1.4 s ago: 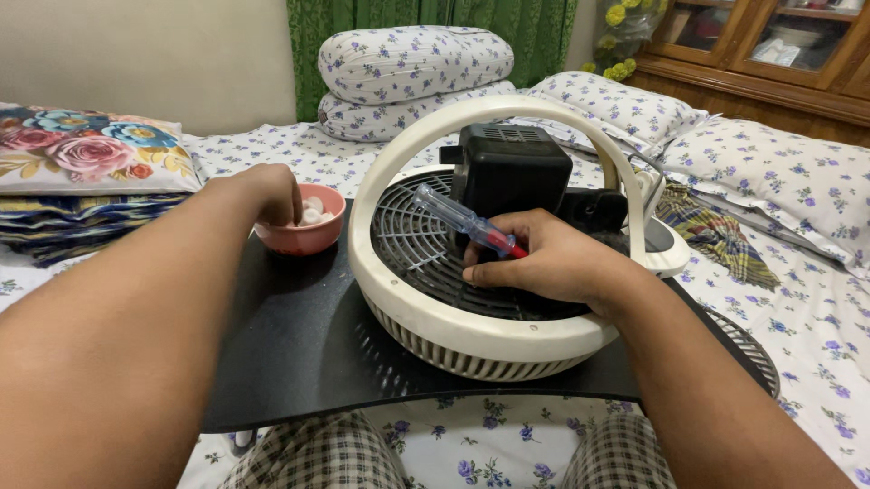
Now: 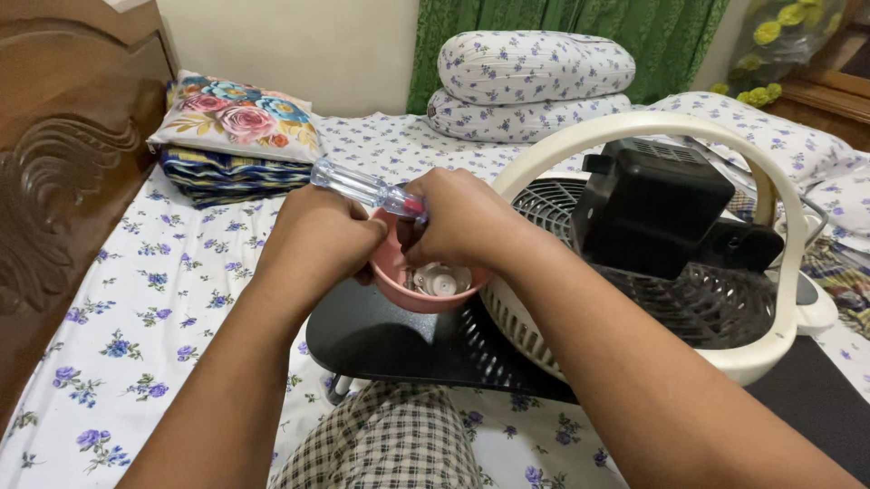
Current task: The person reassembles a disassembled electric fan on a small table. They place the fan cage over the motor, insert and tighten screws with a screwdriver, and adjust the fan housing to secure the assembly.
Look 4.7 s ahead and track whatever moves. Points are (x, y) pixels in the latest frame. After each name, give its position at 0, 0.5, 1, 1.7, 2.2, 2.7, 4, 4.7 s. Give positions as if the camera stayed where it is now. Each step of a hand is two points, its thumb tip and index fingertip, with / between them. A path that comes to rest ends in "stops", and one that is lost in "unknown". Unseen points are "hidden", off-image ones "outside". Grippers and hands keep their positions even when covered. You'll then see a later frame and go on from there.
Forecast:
cream and black electric fan: (642, 265) (642, 265) (642, 265) (642, 265) (642, 265) (661, 287) (625, 257) (644, 270)
pink plastic bowl: (427, 272) (421, 264) (418, 218) (415, 202) (431, 206) stops
clear-handled red screwdriver: (397, 201) (390, 206) (524, 76) (734, 169) (797, 258) (793, 291) (778, 272) (779, 267)
small metal screw: hidden hidden hidden (645, 187) (736, 258) (716, 327) (701, 323) (692, 320)
left hand: (372, 226)/(372, 251) (374, 217)/(368, 246) (364, 207)/(362, 225) (377, 197)/(362, 193) (473, 178)/(442, 160) (602, 348)/(581, 315) (526, 217)/(493, 174) (623, 343)/(607, 303)
right hand: (417, 265)/(419, 233) (419, 269)/(419, 236) (472, 142)/(485, 117) (659, 210)/(653, 183) (739, 273)/(728, 262) (736, 314)/(734, 309) (704, 299)/(691, 287) (700, 296)/(698, 299)

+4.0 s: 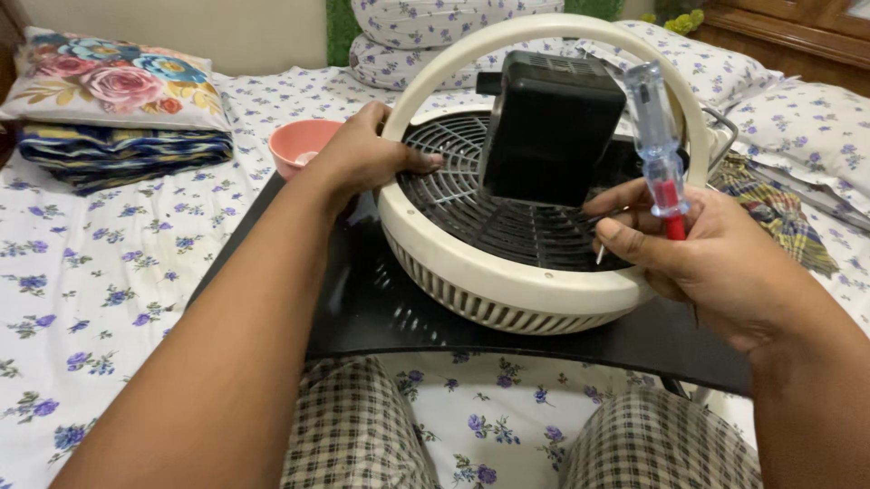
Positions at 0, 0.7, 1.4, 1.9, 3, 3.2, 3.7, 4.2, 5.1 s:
cream and black electric fan: (533, 197) (524, 201) (525, 202) (527, 196) (537, 198) (529, 202) (526, 216) (530, 204) (531, 204)
clear-handled red screwdriver: (666, 193) (666, 188) (588, 240) (595, 237) (568, 218) (593, 122) (673, 83) (581, 220) (566, 227)
small metal screw: (600, 253) (591, 251) hidden hidden hidden (550, 265) (550, 268) (536, 262) (539, 253)
left hand: (434, 167)/(399, 124) (519, 281)/(506, 243) (525, 298)/(498, 253) (524, 299)/(495, 255) (527, 303)/(496, 255) (526, 298)/(501, 254) (534, 299)/(540, 262) (514, 288)/(523, 256) (505, 284)/(510, 253)
right hand: (602, 229)/(593, 219) (598, 226)/(599, 230) (569, 274)/(557, 250) (558, 273)/(548, 252) (539, 260)/(563, 251) (604, 154)/(599, 166) (704, 62)/(659, 66) (548, 269)/(547, 247) (544, 262)/(547, 232)

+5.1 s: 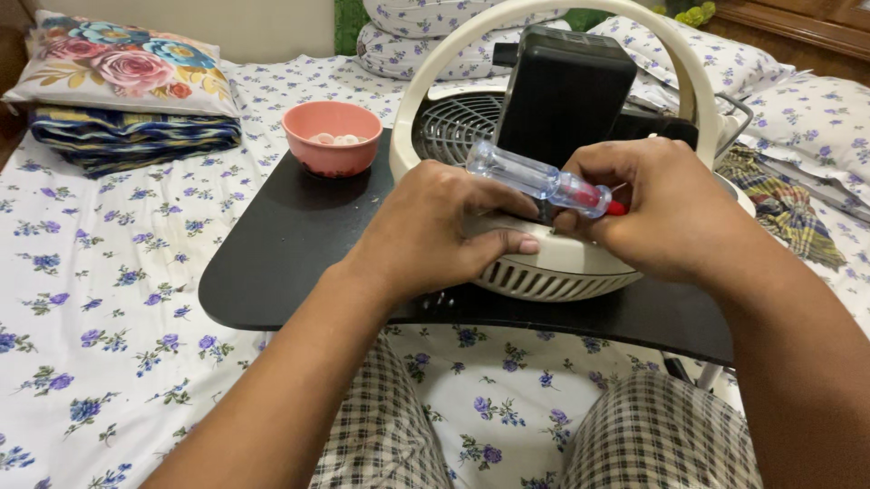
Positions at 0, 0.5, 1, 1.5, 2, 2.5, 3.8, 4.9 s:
clear-handled red screwdriver: (582, 196) (581, 198) (574, 209) (591, 205) (806, 45) (740, 59) (770, 61) (764, 58)
left hand: (521, 248)/(527, 218) (508, 267)/(511, 203) (513, 260)/(509, 204) (509, 263)/(514, 208) (486, 234)/(398, 77) (424, 103)/(416, 127) (444, 182)/(401, 102) (500, 251)/(483, 174)
right hand: (559, 230)/(562, 201) (590, 221)/(563, 187) (593, 217)/(553, 186) (602, 208)/(548, 174) (775, 51)/(807, 17) (735, 63)/(752, 51) (757, 79)/(784, 56) (754, 84)/(786, 53)

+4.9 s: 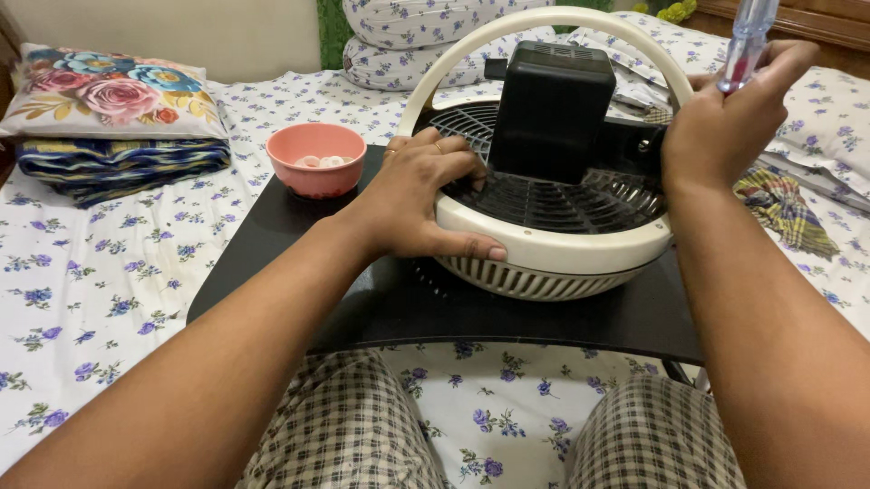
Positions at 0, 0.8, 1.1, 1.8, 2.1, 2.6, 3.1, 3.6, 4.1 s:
clear-handled red screwdriver: (738, 65) (670, 199) (665, 208) (661, 205) (654, 198) (663, 196) (662, 198) (652, 192) (633, 193)
left hand: (492, 267)/(472, 191) (489, 272)/(474, 185) (470, 269)/(483, 186) (462, 244)/(464, 190) (462, 228)/(415, 184) (438, 247)/(443, 223) (431, 250)/(437, 225) (467, 205)/(461, 180) (464, 203)/(463, 177)
right hand: (731, 90)/(759, 60) (654, 185)/(667, 166) (651, 189)/(667, 174) (654, 192)/(665, 169) (657, 196)/(680, 158) (654, 193)/(668, 174) (656, 196)/(671, 175) (657, 183)/(666, 166) (642, 192)/(644, 164)

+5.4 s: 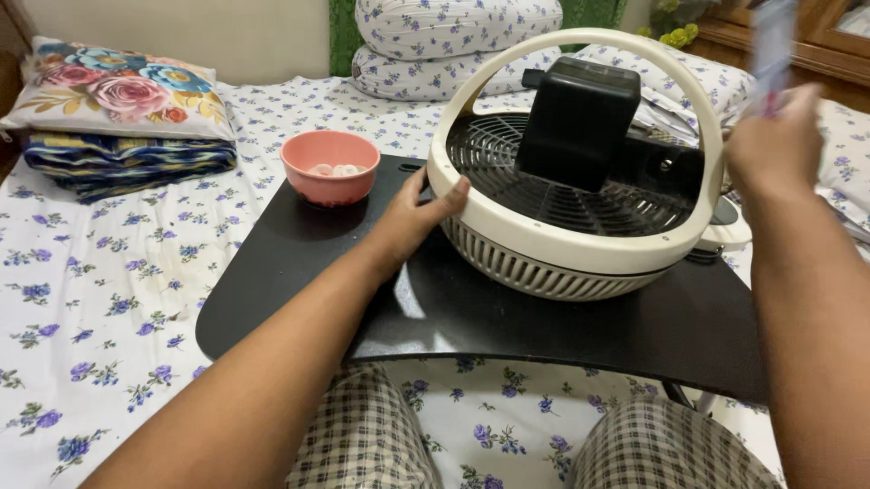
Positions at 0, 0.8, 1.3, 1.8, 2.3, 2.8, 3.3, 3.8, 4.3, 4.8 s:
cream and black electric fan: (571, 179) (537, 196) (534, 199) (535, 201) (534, 196) (543, 192) (569, 172) (589, 144) (604, 129) (605, 126)
clear-handled red screwdriver: (769, 92) (715, 122) (667, 145) (666, 140) (705, 115) (746, 63) (761, 62) (755, 74) (747, 87) (739, 94)
left hand: (463, 186)/(444, 163) (389, 182)/(404, 151) (388, 185)/(408, 162) (400, 192)/(413, 187) (392, 188)/(407, 172) (386, 173)/(397, 179) (411, 132)/(419, 144) (454, 66)/(450, 83) outside/(500, 19) (545, 13)/(512, 2)
right hand: (751, 109)/(766, 103) (689, 147)/(677, 141) (656, 163)/(654, 166) (655, 163)/(653, 166) (682, 144)/(690, 136) (713, 85)/(724, 66) (734, 83)/(711, 90) (728, 98)/(703, 105) (683, 96)/(664, 112) (694, 120)/(690, 130)

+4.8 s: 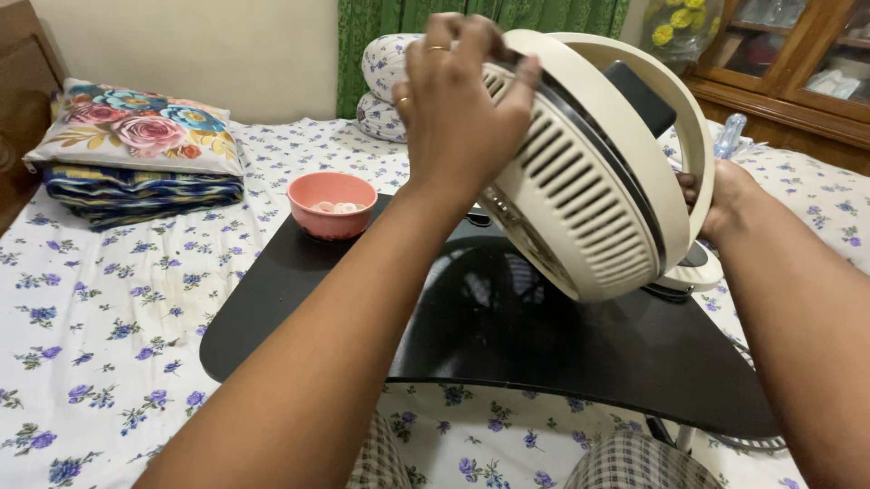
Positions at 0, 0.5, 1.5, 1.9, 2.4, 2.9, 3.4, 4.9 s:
cream and black electric fan: (595, 170) (625, 170) (598, 176) (600, 178) (599, 179) (595, 174) stops
clear-handled red screwdriver: (726, 143) (748, 190) (718, 252) (670, 316) (678, 333) stops
left hand: (530, 73)/(500, 61) (603, 139)/(609, 58) (598, 158)/(566, 36) (592, 171)/(570, 44) (586, 174)/(564, 45) (592, 181)/(547, 31) (584, 188)/(569, 64) (585, 180)/(563, 104)
right hand: (685, 164)/(681, 173) (694, 190)/(674, 195) (682, 269)/(679, 282) (640, 333)/(648, 338) (670, 358)/(690, 333) (644, 150)/(642, 132) (614, 143)/(607, 135) (602, 125)/(615, 91)

